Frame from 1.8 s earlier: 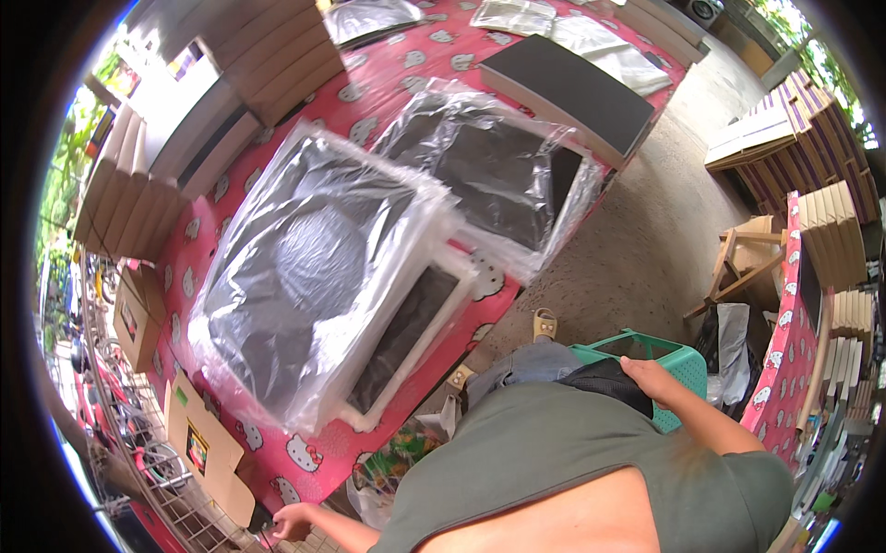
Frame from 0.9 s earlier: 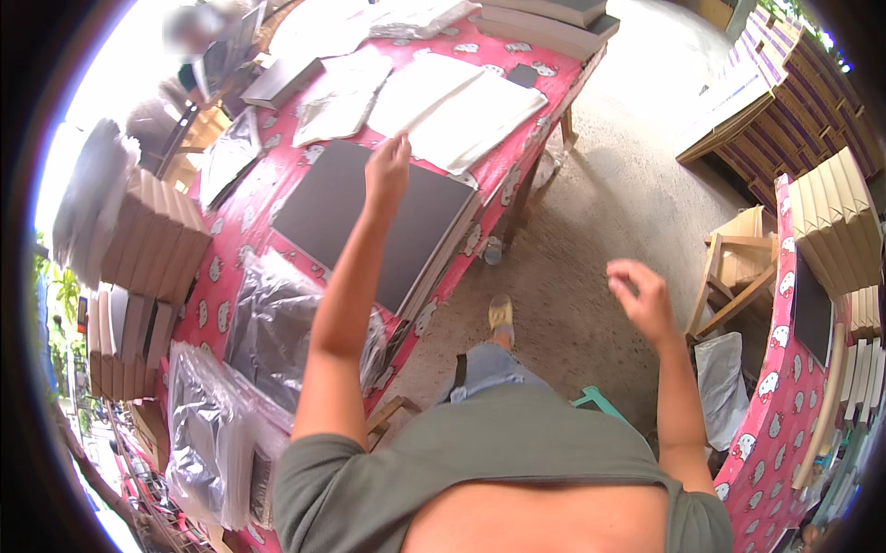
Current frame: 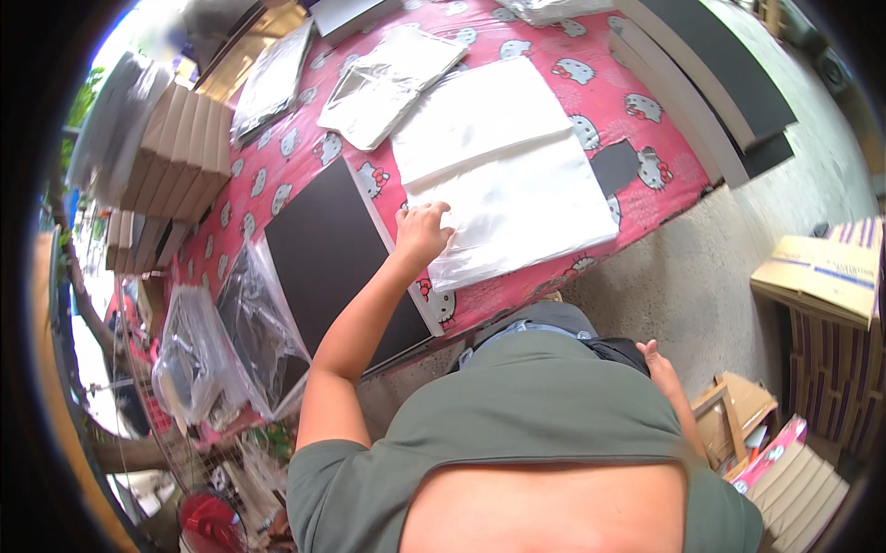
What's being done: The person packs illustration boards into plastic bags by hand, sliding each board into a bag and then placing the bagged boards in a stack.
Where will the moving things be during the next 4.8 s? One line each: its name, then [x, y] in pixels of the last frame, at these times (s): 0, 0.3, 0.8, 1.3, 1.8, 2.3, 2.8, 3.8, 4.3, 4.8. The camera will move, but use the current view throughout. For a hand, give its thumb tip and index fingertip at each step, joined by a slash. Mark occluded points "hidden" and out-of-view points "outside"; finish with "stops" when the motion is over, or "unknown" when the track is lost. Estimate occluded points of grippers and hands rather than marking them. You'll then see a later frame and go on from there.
clear plastic bag: [501, 187] [505, 173] [505, 179] [486, 119] [467, 310] [387, 394] [343, 425] [329, 396] [331, 390] [289, 450]
left hand: [450, 227]/[445, 211] [451, 217]/[443, 205] [457, 179]/[449, 170] [349, 239]/[356, 242] [423, 288]/[395, 249] [313, 397]/[315, 393] [312, 426]/[317, 424] [231, 375]/[226, 348] [250, 368]/[269, 346] [191, 435]/[197, 410]
right hand: [652, 339]/[639, 345] [681, 301]/[668, 310] [533, 216]/[525, 141] [676, 17]/[674, 9] [555, 170]/[530, 121] [393, 383]/[352, 325] [316, 409]/[313, 404] [580, 358]/[584, 370] [589, 370]/[595, 374] [410, 428]/[401, 413]

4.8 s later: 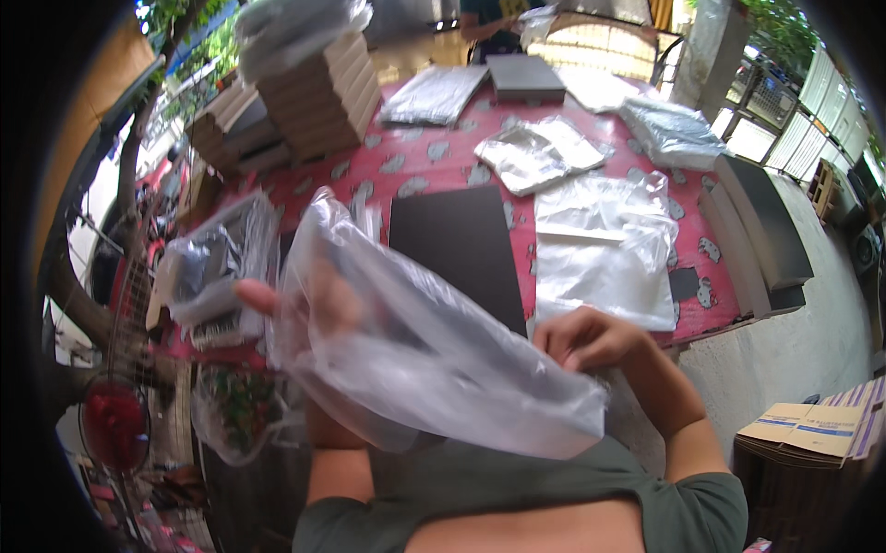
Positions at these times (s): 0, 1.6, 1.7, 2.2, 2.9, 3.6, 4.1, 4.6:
clear plastic bag: [436, 353] [447, 351] [497, 344] [513, 358] [460, 352] [462, 367] [398, 161] [425, 86]
black and white illustration board: [454, 249] [454, 249] [454, 249] [454, 249] [454, 249] [454, 280] [423, 205] [447, 174]
left hand: [306, 272]/[359, 250] [360, 368]/[383, 334] [382, 365]/[394, 350] [376, 393]/[400, 377] [383, 351]/[382, 347] [389, 382]/[387, 380] [246, 235]/[270, 222] [328, 144]/[328, 140]
right hand: [573, 368]/[556, 361] [555, 352]/[537, 357] [581, 326]/[561, 335] [589, 288]/[554, 301] [531, 343]/[534, 341] [539, 344]/[538, 337] [590, 168]/[567, 170] [538, 65]/[543, 62]

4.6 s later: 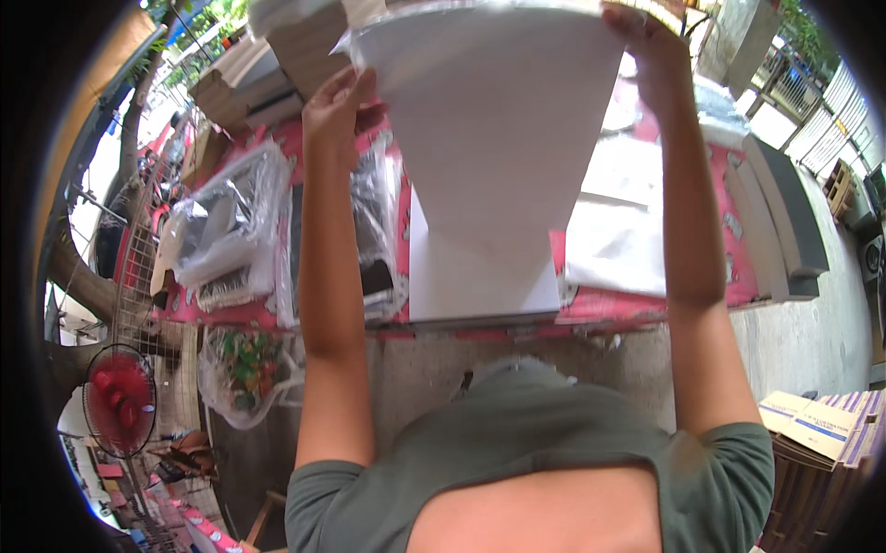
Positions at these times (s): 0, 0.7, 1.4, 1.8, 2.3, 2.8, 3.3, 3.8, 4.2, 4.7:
clear plastic bag: [485, 21] [526, 13] [519, 85] [495, 120] [489, 252] [372, 219] [351, 236] [388, 271] [449, 325] [609, 453]
black and white illustration board: [491, 118] [511, 109] [513, 113] [497, 158] [491, 275] [367, 222] [350, 235] [389, 272] [452, 329] [609, 453]
black and white illustration board: [485, 274] [485, 274] [485, 274] [485, 274] [485, 274] [485, 274] [474, 227] [678, 293] hidden outside
left hand: [367, 75]/[364, 73] [385, 60]/[371, 49] [401, 125]/[393, 114] [425, 170]/[392, 153] [420, 308]/[411, 275] [305, 293]/[311, 276] [303, 309]/[293, 288] [460, 258]/[457, 233] [699, 405]/[705, 383] [754, 444]/[762, 434]
right hand: [610, 17]/[610, 16] [667, 13]/[655, 5] [608, 110]/[611, 102] [581, 164]/[593, 147] [596, 303]/[587, 273] [473, 296]/[458, 275] [530, 252]/[558, 250] [672, 321]/[693, 318] outside outside

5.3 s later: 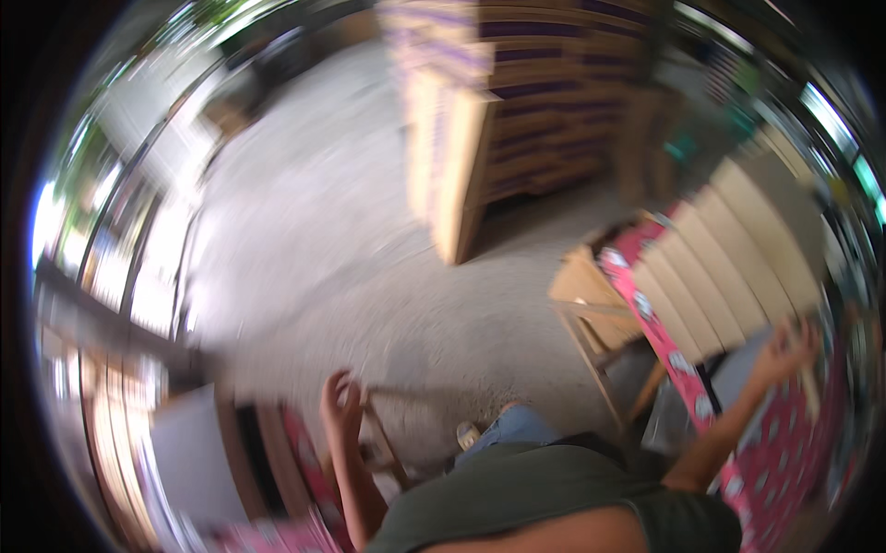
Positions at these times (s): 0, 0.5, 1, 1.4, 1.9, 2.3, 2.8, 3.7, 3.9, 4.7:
left hand: [356, 387]/[347, 373] [459, 214]/[459, 212] [537, 133]/[539, 134] [602, 104]/[605, 105] [660, 111]/[659, 114] [698, 111]/[696, 114] [724, 114]/[724, 117] [734, 101]/[733, 103] [738, 103]/[737, 105] [759, 119]/[759, 122]
right hand: [788, 316]/[800, 317] [591, 311]/[581, 330] [591, 241]/[584, 258] [617, 190]/[609, 203] [695, 156]/[697, 167] [735, 121]/[739, 123] [773, 140]/[776, 143] [769, 131]/[773, 133] [772, 136]/[777, 137] [779, 148]/[780, 149]

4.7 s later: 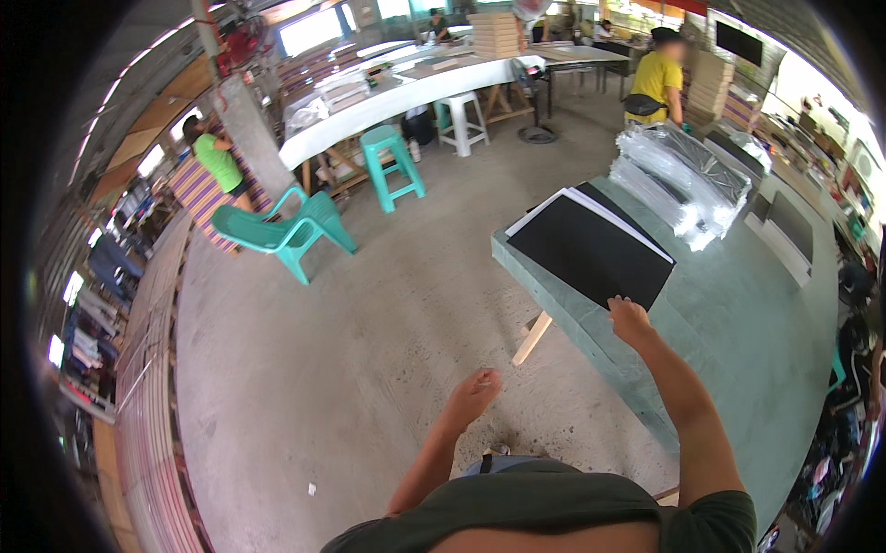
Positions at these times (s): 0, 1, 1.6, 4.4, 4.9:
left hand: [497, 384]/[496, 379] outside unknown

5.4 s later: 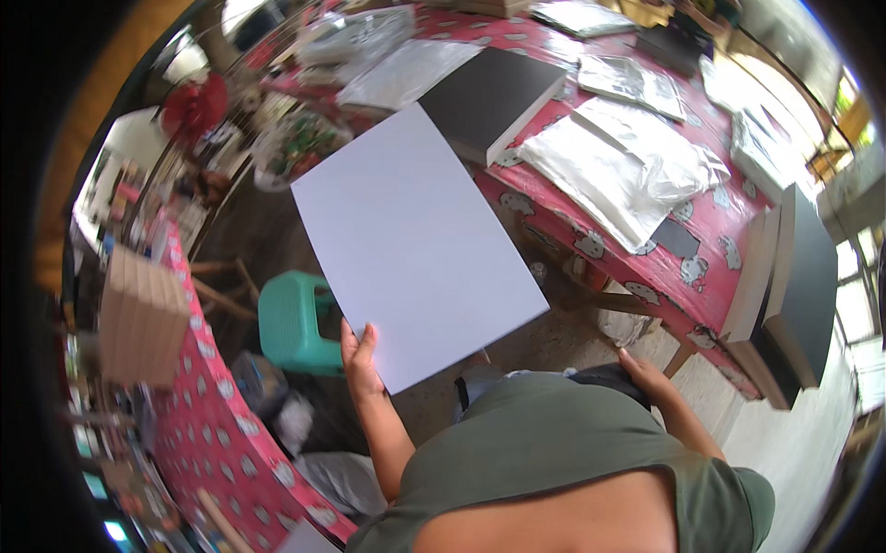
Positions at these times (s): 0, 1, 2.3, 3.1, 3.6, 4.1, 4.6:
black and white illustration board: [413, 249] [480, 84] [439, 62] stops
clear plastic bag: [609, 166] [615, 156] [483, 47] [438, 70] [411, 113] [412, 134] [452, 168]
left hand: [372, 324]/[361, 300] [473, 91]/[471, 60] [431, 26]/[444, 31] [412, 62]/[412, 73] [366, 65]/[385, 56] [363, 80]/[383, 81] [396, 135]/[396, 136]
right hand: [620, 356]/[616, 372] [619, 141]/[614, 133] [665, 157]/[671, 163] [481, 19]/[482, 18] [461, 151]/[468, 151] [470, 143]/[476, 150] [519, 163]/[524, 161]

